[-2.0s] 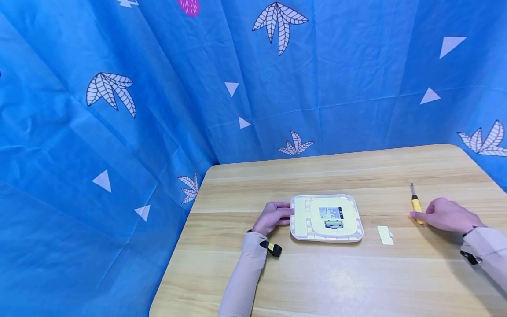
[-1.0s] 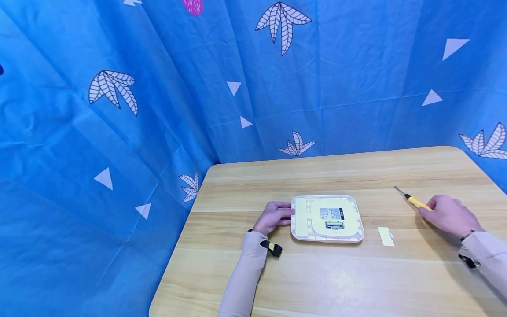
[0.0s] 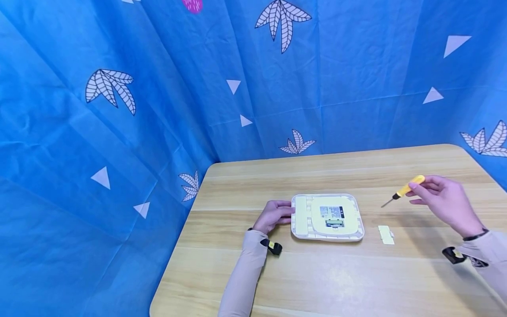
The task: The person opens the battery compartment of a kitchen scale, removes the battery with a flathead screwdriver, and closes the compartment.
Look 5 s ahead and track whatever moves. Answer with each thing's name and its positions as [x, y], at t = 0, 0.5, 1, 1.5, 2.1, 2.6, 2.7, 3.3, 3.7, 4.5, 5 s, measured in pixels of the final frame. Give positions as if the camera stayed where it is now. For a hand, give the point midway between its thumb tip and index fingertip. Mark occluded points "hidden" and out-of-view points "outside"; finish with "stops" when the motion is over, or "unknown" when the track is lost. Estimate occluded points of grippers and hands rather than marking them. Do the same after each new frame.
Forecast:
yellow-handled flathead screwdriver: [403, 191] [385, 195] [372, 199] [364, 205] [360, 209] [359, 210] [359, 210] [357, 211] [361, 209] [368, 211] [369, 211]
right hand: [409, 185] [391, 190] [377, 195] [368, 201] [363, 205] [362, 206] [362, 207] [359, 210] [364, 207] [376, 207] [377, 209]

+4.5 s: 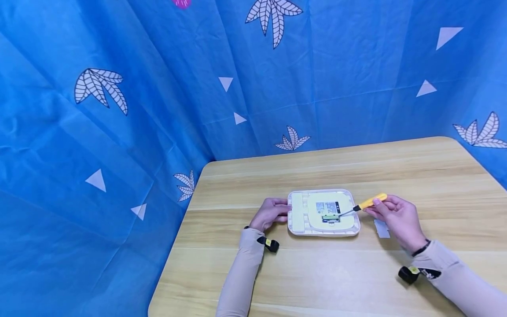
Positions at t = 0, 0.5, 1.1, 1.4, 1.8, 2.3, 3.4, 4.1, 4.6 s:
yellow-handled flathead screwdriver: [363, 205] [364, 206] [364, 204] [365, 206] [365, 206] [367, 203] [356, 206] stops
right hand: [371, 202] [372, 203] [372, 201] [374, 202] [374, 202] [374, 200] [359, 203] [357, 205] [355, 206]

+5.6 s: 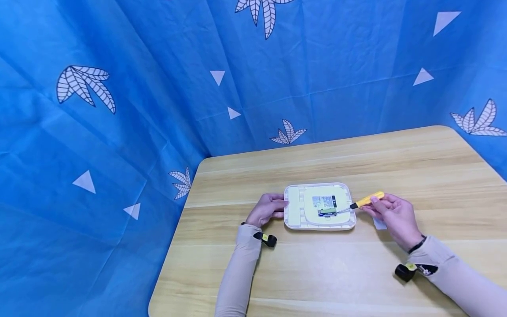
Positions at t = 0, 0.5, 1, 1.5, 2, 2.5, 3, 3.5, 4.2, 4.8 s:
yellow-handled flathead screwdriver: [360, 203] [352, 203] [353, 201] [352, 203] [359, 201] [360, 202] [357, 202] [357, 200] [389, 181] [398, 179]
right hand: [368, 200] [355, 204] [355, 200] [365, 200] [366, 200] [366, 200] [366, 200] [369, 198] [401, 180] [406, 179]

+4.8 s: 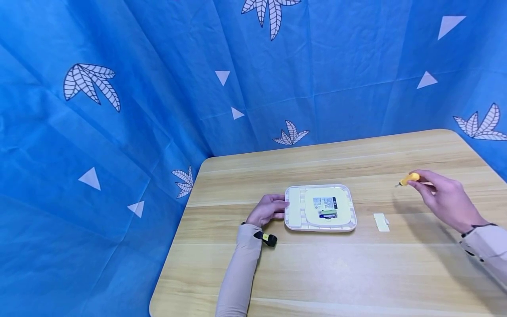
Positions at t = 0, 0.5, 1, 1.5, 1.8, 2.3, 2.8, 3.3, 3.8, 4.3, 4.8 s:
yellow-handled flathead screwdriver: [406, 180] [407, 188] [407, 198] [405, 206] [406, 207] [406, 209] [413, 221] stops
right hand: [409, 182] [404, 189] [402, 196] [402, 212] [401, 214] [398, 212] [393, 205] [373, 198] [355, 201] [344, 208] [338, 213]

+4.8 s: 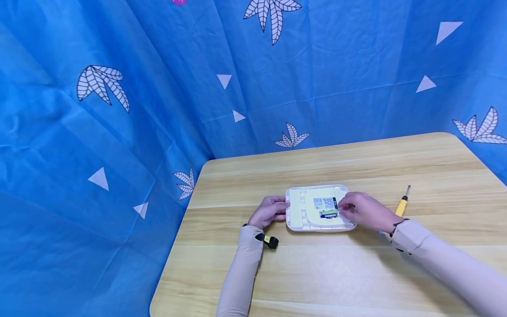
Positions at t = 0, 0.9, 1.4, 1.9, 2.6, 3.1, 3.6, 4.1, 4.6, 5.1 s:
green battery: [330, 211] [329, 212] [330, 212] [330, 212] [336, 211] [348, 204] [362, 192] [370, 186] [375, 183] [377, 184]
right hand: [338, 213] [334, 214] [335, 214] [336, 212] [343, 211] [354, 204] [369, 193] [377, 187] [382, 185] [384, 185]

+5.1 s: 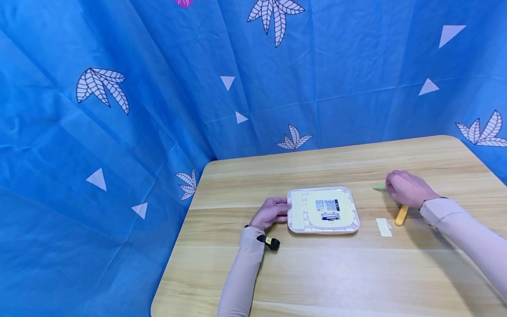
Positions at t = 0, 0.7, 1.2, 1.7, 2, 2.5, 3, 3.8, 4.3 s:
right hand: [388, 188] [389, 193] [389, 194] [390, 194] [385, 188] [367, 190] [348, 203] [337, 220] [336, 221]

